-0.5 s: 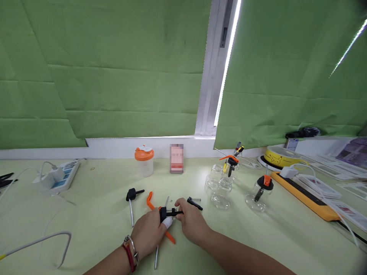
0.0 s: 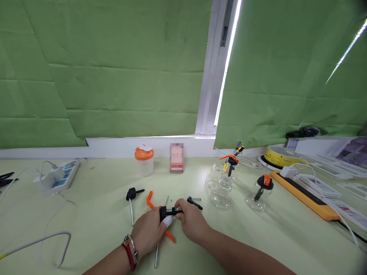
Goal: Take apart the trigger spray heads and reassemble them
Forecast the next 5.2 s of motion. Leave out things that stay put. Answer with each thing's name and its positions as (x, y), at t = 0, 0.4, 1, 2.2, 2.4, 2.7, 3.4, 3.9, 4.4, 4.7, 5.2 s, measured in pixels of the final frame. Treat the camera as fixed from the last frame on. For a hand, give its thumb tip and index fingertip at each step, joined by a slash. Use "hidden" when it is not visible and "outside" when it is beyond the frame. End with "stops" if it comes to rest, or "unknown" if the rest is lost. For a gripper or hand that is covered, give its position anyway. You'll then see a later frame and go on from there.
black spray head with metal nozzle: (163, 213) (163, 213) (163, 213) (164, 217) (164, 217) (165, 217) (164, 217) (163, 217) (165, 219) (166, 216) (177, 251)
orange trigger lever: (169, 235) (170, 234) (169, 235) (166, 241) (166, 241) (167, 242) (165, 242) (165, 243) (162, 246) (162, 241) (170, 250)
black pump tube: (178, 212) (179, 211) (179, 211) (196, 204) (198, 205) (202, 209) (192, 211) (195, 204) stops
small metal spring: (169, 212) (170, 211) (169, 211) (187, 207) (191, 207) (195, 204) stops
thin metal pin: hidden hidden hidden (172, 215) (173, 215) (173, 215) (173, 215) (173, 216) (175, 219) (177, 217) (176, 230)
left hand: (168, 216)/(163, 221) (168, 215)/(162, 222) (168, 215)/(161, 222) (169, 222)/(161, 226) (169, 222)/(161, 226) (170, 222)/(162, 226) (169, 223)/(162, 227) (169, 223)/(162, 227) (169, 226)/(162, 228) (171, 225)/(170, 224) (175, 266)/(173, 257)
right hand: (181, 215)/(177, 209) (181, 215)/(177, 209) (181, 215)/(177, 209) (195, 204)/(195, 206) (199, 204)/(200, 206) (203, 205)/(207, 211) (192, 217)/(194, 213) (193, 208)/(192, 205) (186, 210)/(181, 210) (181, 219)/(183, 230) (174, 228)/(178, 229)

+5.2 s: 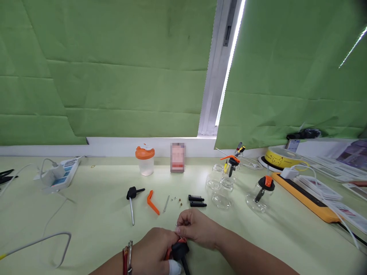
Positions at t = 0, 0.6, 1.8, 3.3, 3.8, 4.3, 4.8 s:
black spray head with metal nozzle: (179, 251) (178, 259) (170, 205) (103, 198) stops
orange trigger lever: (171, 250) (167, 255) (149, 202) stops
thin metal pin: (177, 230) (167, 212) (157, 194) stops
clear glass bottle: (257, 199) (257, 199) (257, 199) hidden (173, 251) (156, 261) (149, 253)
black spray head with metal nozzle: (266, 184) (266, 184) (266, 184) hidden (175, 229) (161, 220) (155, 212)
orange trigger lever: (269, 181) (269, 181) (269, 181) hidden (176, 222) (169, 215) (165, 212)
black pump tube: (260, 196) (260, 196) (260, 196) hidden (172, 251) (157, 258) (150, 252)
left hand: (176, 265)/(174, 257) outside/(171, 264) (146, 198)/(145, 195) (134, 190)/(128, 177) (186, 259)/(178, 205) (166, 235)/(170, 211) (158, 213)/(163, 207)
right hand: (175, 228)/(179, 229) (173, 218)/(166, 215) (176, 212)/(177, 217) unknown

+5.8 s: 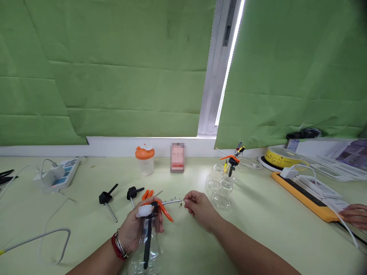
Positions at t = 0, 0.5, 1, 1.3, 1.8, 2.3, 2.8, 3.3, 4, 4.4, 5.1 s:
clear glass bottle: (146, 249) (149, 246) (166, 219) (171, 210) (170, 209) (172, 210) (172, 213) (212, 215) (243, 191) stops
black spray head with metal nozzle: (153, 209) (151, 206) (145, 197) (145, 210) (145, 209) (146, 209) (146, 211) (147, 209) (149, 210) (157, 223) (164, 216)
orange trigger lever: (163, 209) (162, 206) (155, 186) (153, 189) (152, 187) (155, 187) (156, 188) (155, 187) (156, 189) (167, 198) (169, 239)
black pump tube: (147, 247) (149, 242) (164, 213) (170, 210) (164, 207) (167, 210) (169, 214) (169, 209) (172, 209) (179, 223) (182, 217)
small brass nozzle tip: (184, 200) (178, 206) hidden hidden hidden hidden hidden hidden hidden hidden hidden
left hand: (155, 206)/(160, 203) (154, 203)/(158, 199) (149, 196)/(153, 191) (155, 194)/(154, 205) (153, 193)/(154, 207) (154, 191)/(155, 207) (154, 191)/(155, 208) (153, 190)/(154, 204) (153, 193)/(154, 206) (162, 201)/(165, 216) (173, 219)/(169, 221)
right hand: (183, 201)/(184, 204) (181, 208)/(180, 208) (178, 205)/(170, 212) (177, 223)/(177, 197) (181, 229)/(174, 200) (183, 227)/(169, 225) (184, 236)/(177, 198) (226, 220)/(220, 208) (237, 200)/(254, 187) (192, 235)/(181, 221) (184, 216)/(181, 210)

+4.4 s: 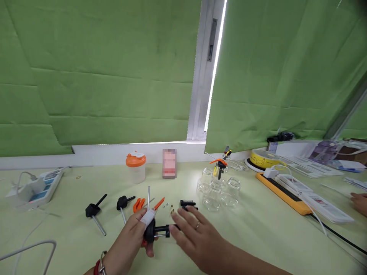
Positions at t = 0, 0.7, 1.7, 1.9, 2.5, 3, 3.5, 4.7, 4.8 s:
black spray head with metal nozzle: (149, 231) (156, 224) (152, 224) (152, 223) (152, 223) (152, 222) (151, 223) (154, 220) (157, 219)
orange trigger lever: (158, 205) (161, 247) stops
black pump tube: (170, 229) (174, 223) (169, 221) (168, 220) (169, 220) (170, 219) (170, 219) (185, 211) (187, 208)
small metal spring: hidden (168, 220) (161, 218) (161, 217) (162, 217) (163, 217) (162, 218) hidden hidden
left hand: (154, 209)/(157, 224) (165, 226)/(161, 229) (161, 226)/(160, 234) (162, 225)/(160, 234) (162, 225)/(161, 233) (162, 225)/(157, 235) (161, 225)/(157, 234) (161, 223)/(161, 223) (164, 222)/(164, 221)
right hand: (184, 240)/(173, 227) (177, 223)/(174, 217) (170, 224)/(166, 219) (170, 224)/(166, 218) (170, 223)/(167, 217) (170, 223)/(167, 218) (170, 222)/(168, 218) (188, 215)/(187, 214) (191, 214)/(191, 214)

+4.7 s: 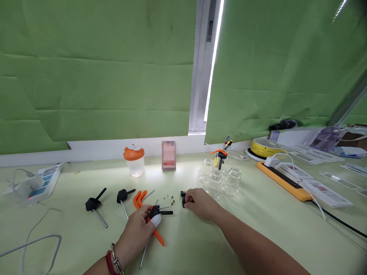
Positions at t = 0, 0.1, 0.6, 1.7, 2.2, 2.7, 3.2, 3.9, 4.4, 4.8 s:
black spray head with metal nozzle: (154, 212) (157, 211) (160, 204) (167, 220) stops
orange trigger lever: (158, 237) (160, 236) (163, 226) (163, 248) stops
black pump tube: (185, 202) (188, 199) (188, 198) (197, 199) (203, 217) (198, 215) (197, 212) (196, 218) (195, 216) (193, 207)
thin metal pin: (165, 207) (167, 207) (170, 199) (178, 222) stops
left hand: (162, 215)/(161, 214) (164, 214)/(164, 212) (165, 206)/(167, 202) (172, 226)/(175, 220) (170, 227)/(174, 219) (169, 226)/(173, 217) (170, 226)/(174, 219) (171, 227)/(174, 222) stops
right hand: (188, 206)/(187, 205) (191, 205)/(191, 205) (194, 197)/(195, 199) (197, 197)/(200, 201) (204, 221)/(199, 220) (196, 223)/(194, 216) (202, 224)/(199, 212) (203, 222)/(201, 219) (200, 218)/(196, 216) (197, 209)/(193, 208)

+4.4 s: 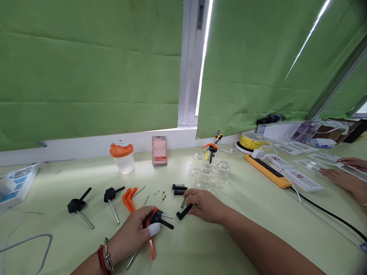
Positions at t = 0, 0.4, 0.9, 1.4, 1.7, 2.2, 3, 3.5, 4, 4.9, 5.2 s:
black spray head with metal nozzle: (156, 218) (156, 218) (155, 217) (153, 214) (153, 211) (160, 227) (164, 255) (157, 227) (156, 219) (174, 189) (162, 205)
orange trigger lever: (151, 247) (151, 247) (151, 247) (152, 241) (150, 237) (149, 251) (155, 249) (146, 233) (147, 245) (122, 215) (119, 202)
black pump tube: (184, 212) (182, 203) (178, 201) (179, 198) stops
thin metal pin: (168, 217) (168, 217) (168, 218) (165, 212) (163, 212) (159, 212) (159, 198) (149, 199) (138, 201) stops
left hand: (160, 224)/(163, 220) (161, 224)/(164, 219) (161, 225)/(164, 219) (159, 221)/(160, 216) (157, 216)/(157, 205) (158, 242)/(164, 232) (157, 272)/(165, 258) (151, 239)/(157, 233) (152, 230)/(155, 226) (119, 197)/(121, 196) (145, 212)/(148, 195)
right hand: (190, 212)/(186, 210) (188, 204)/(184, 202) (185, 202)/(184, 206) (173, 213)/(174, 217) (167, 214)/(169, 224) (165, 217)/(168, 222) (164, 199)/(159, 200) (150, 198)/(149, 201) (151, 198)/(147, 201) (180, 187)/(178, 190) (171, 205)/(166, 201)

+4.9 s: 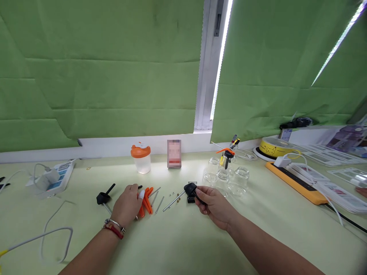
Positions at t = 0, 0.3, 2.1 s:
black spray head with metal nozzle: (190, 190) (179, 204) hidden
orange trigger lever: (141, 210) (139, 197) (139, 197)
left hand: (139, 193)/(140, 193) (162, 209)/(165, 193) (104, 195)/(106, 196)
right hand: (196, 189)/(193, 192) (188, 205)/(182, 201) (224, 156)/(227, 152)

